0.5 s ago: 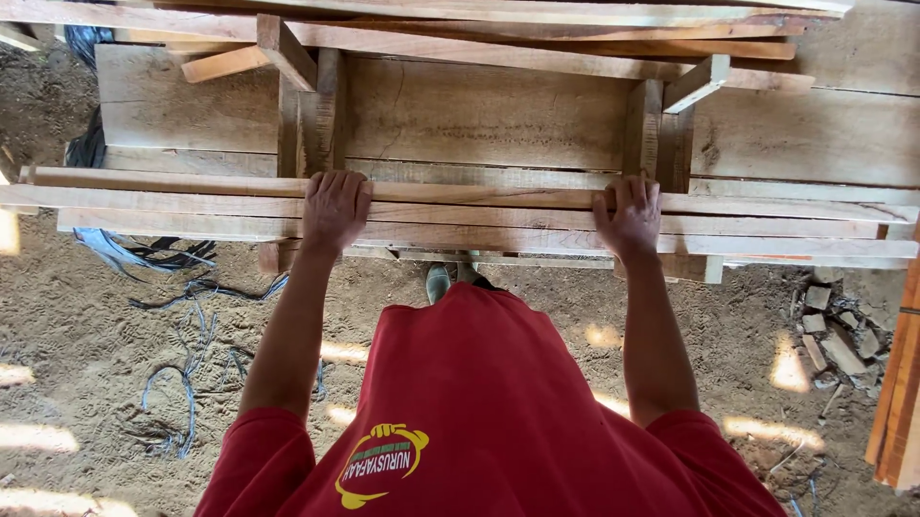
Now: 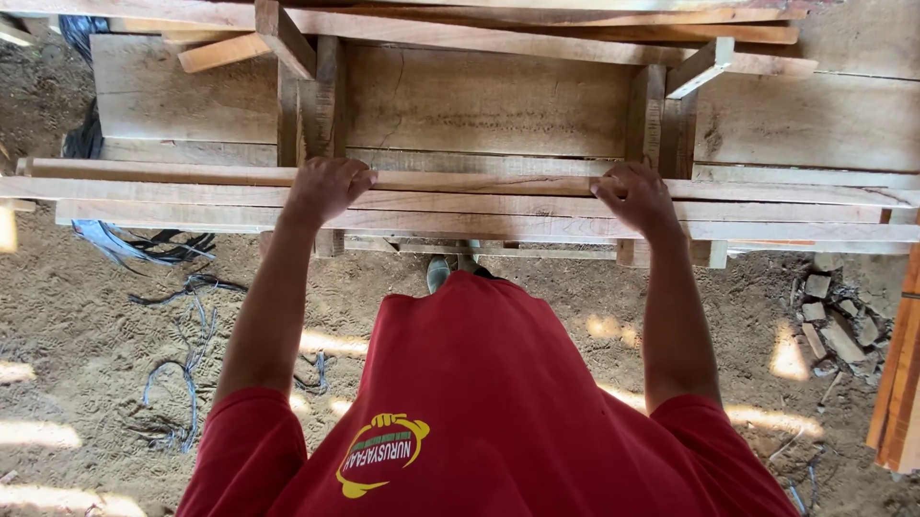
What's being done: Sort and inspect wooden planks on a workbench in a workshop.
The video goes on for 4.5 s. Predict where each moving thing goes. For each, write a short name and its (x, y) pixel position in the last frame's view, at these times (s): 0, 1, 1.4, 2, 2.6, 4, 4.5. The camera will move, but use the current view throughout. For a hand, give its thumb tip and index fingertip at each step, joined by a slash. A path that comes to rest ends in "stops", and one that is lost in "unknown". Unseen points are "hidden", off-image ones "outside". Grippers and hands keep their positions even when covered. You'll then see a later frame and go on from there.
long pale wooden plank: (471, 182) (467, 174) (488, 149) (474, 158) (472, 162) (474, 177) (471, 179)
left hand: (370, 175)/(361, 172) (377, 182)/(369, 160) (379, 155)/(372, 135) (425, 159)/(412, 157) (442, 158)/(414, 161) (395, 164)/(373, 163) (398, 170)/(379, 166)
right hand: (596, 192)/(607, 181) (593, 191)/(608, 166) (590, 163)/(596, 140) (528, 145)/(554, 173) (521, 151)/(545, 179) (582, 159)/(597, 168) (579, 161)/(596, 172)

